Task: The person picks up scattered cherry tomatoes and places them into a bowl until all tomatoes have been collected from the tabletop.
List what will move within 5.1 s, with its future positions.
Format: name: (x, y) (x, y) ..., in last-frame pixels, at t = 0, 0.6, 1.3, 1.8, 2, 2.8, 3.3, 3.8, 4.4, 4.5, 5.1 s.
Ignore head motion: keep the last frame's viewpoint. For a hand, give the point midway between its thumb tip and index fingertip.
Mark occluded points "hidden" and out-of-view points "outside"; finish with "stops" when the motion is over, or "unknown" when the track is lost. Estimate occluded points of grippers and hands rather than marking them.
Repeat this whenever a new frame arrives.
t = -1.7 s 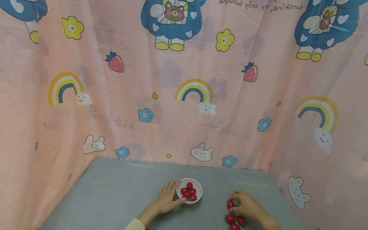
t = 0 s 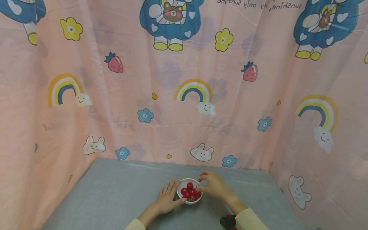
red cherry tomato: (229, 217) (229, 217) (229, 217) (231, 218) (230, 218) (228, 213) (216, 199) (202, 189) (193, 184) (193, 184) (192, 190)
right hand: (203, 185) (216, 189) (229, 208) (233, 216) (235, 218) (231, 214) (219, 200) (206, 189) (196, 184) stops

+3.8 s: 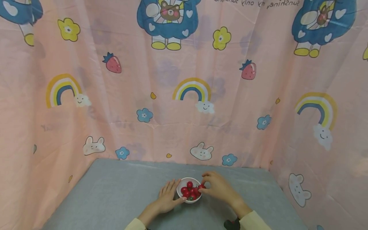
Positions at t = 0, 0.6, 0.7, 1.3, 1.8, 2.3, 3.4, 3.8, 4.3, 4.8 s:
red cherry tomato: (202, 188) (193, 183) (192, 183) (191, 189) stops
red cherry tomato: (241, 218) (241, 218) (241, 218) (241, 218) (241, 218) (241, 218) (242, 218) (238, 213) (217, 196) (201, 183)
right hand: (205, 188) (195, 184) (195, 183) (197, 182) (209, 184) (226, 197) (246, 218) (241, 214) (222, 197) (205, 185)

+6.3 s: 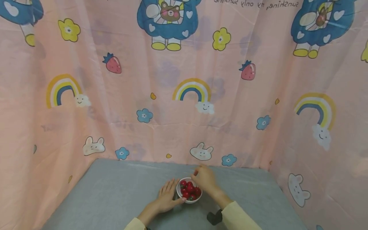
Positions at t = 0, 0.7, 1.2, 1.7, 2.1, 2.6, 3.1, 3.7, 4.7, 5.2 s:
red cherry tomato: (235, 225) (235, 225) (235, 225) (234, 223) (223, 205) (196, 188) (188, 183) (187, 185) (191, 189) (190, 189)
right hand: (198, 176) (220, 195) (237, 220) (237, 223) (224, 207) (198, 188) (189, 183) (189, 181) (198, 184) (197, 186)

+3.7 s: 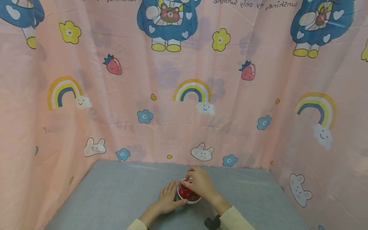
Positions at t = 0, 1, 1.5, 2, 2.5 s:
right hand: (190, 181) (199, 185) (198, 186) (195, 187) (197, 182)

